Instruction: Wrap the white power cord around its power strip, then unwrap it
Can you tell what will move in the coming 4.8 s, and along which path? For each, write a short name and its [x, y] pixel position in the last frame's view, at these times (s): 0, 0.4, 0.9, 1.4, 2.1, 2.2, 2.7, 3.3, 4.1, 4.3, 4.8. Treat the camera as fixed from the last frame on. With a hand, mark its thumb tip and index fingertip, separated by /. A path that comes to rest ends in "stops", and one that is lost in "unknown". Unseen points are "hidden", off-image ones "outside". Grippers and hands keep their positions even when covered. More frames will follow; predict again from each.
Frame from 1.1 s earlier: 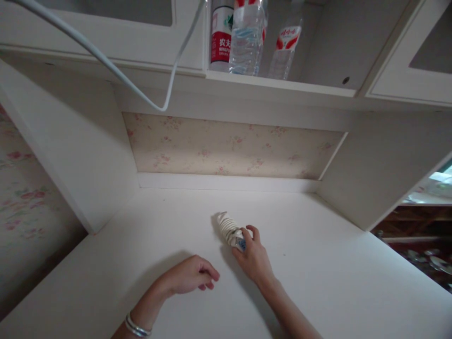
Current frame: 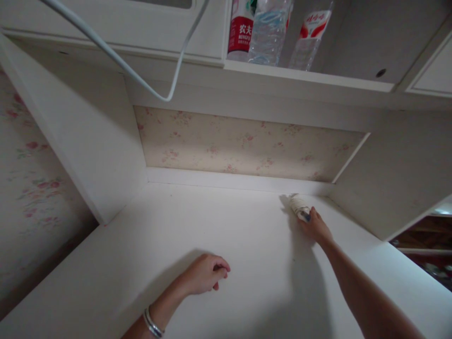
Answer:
white power strip with cord: [302, 208] [304, 213] [308, 215] stops
left hand: [225, 273]/[230, 276] [226, 273]/[230, 276] [225, 265]/[230, 265] [214, 260]/[221, 257] stops
right hand: [300, 218]/[312, 207] [309, 229]/[319, 216] [261, 253]/[258, 244] [210, 252]/[207, 264] stops

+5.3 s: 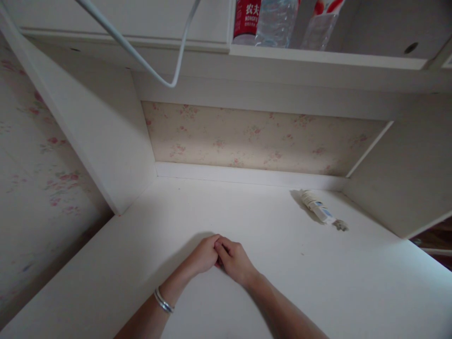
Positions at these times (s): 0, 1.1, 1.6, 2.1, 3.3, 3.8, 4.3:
white power strip with cord: [318, 207] [318, 207] [318, 207] [318, 207] [312, 207] [269, 200] [208, 217]
left hand: [220, 251]/[227, 250] [219, 252]/[227, 250] [220, 251]/[227, 250] [219, 251]/[227, 250] [224, 245]/[229, 248] [235, 243]/[237, 245] [218, 225]/[219, 218]
right hand: [218, 243]/[215, 255] [218, 243]/[215, 255] [218, 243]/[216, 256] [217, 244]/[214, 255] [305, 209]/[318, 205] [272, 200]/[273, 198] unknown

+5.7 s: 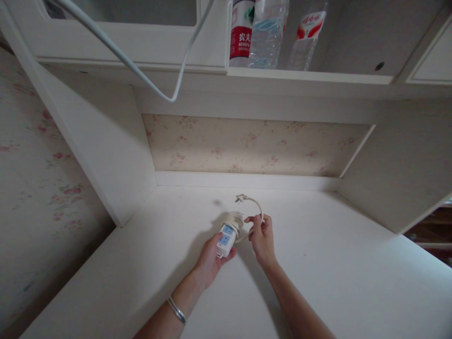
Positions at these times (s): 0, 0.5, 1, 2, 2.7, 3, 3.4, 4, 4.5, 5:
white power strip with cord: [229, 234] [227, 233] [219, 220] [237, 235] [226, 223] [229, 226] [222, 224] [236, 241] [213, 219] [218, 236]
left hand: [223, 234]/[228, 234] [216, 231]/[220, 238] [207, 224]/[209, 226] [223, 235]/[231, 241] [214, 227]/[219, 228] [215, 229]/[222, 235] [212, 226]/[217, 229] [219, 237]/[227, 242] [197, 220]/[199, 226] [205, 229]/[208, 238]
right hand: [257, 217]/[254, 218] [277, 212]/[277, 215] [257, 215]/[258, 214] [250, 218]/[247, 221] [252, 216]/[246, 217] [250, 217]/[246, 219] [276, 209]/[273, 210] [263, 212]/[256, 214] [260, 214]/[259, 216] [291, 212]/[291, 212]

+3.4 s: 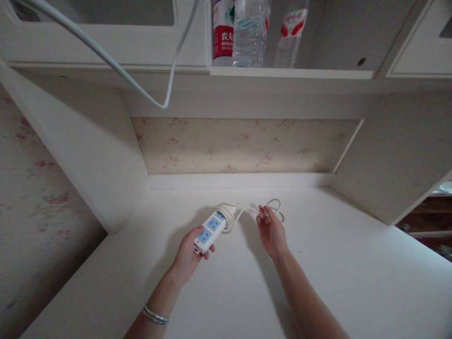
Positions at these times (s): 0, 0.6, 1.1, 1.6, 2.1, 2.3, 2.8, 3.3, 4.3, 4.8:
white power strip with cord: [214, 226] [228, 243] [204, 221] [210, 238] [205, 225] [219, 248] [204, 220] [215, 229] [214, 250] [205, 241]
left hand: [205, 228]/[211, 231] [212, 239]/[221, 244] [190, 223]/[192, 229] [198, 232]/[202, 241] [193, 226]/[197, 231] [200, 239]/[203, 253] [192, 223]/[195, 223] [199, 229]/[208, 235] [201, 240]/[203, 251] [189, 233]/[194, 243]
right hand: [269, 208]/[267, 209] [257, 212]/[250, 213] [253, 213]/[253, 215] [285, 210]/[284, 210] [235, 230]/[235, 234] [245, 219]/[241, 220] [252, 213]/[244, 212] [246, 217]/[236, 223] [245, 228]/[237, 211] [265, 211]/[261, 213]

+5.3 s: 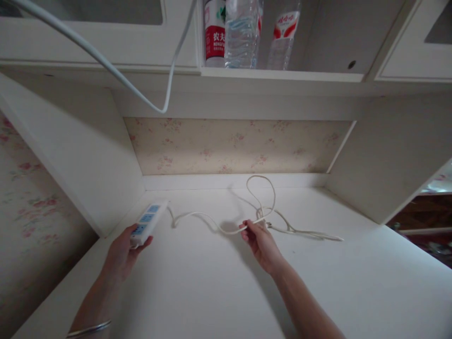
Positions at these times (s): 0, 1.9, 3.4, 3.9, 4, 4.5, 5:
white power strip with cord: [148, 223] [140, 222] [133, 227] stops
left hand: [140, 226]/[141, 226] [143, 229]/[132, 225] [220, 244]/[218, 260] stops

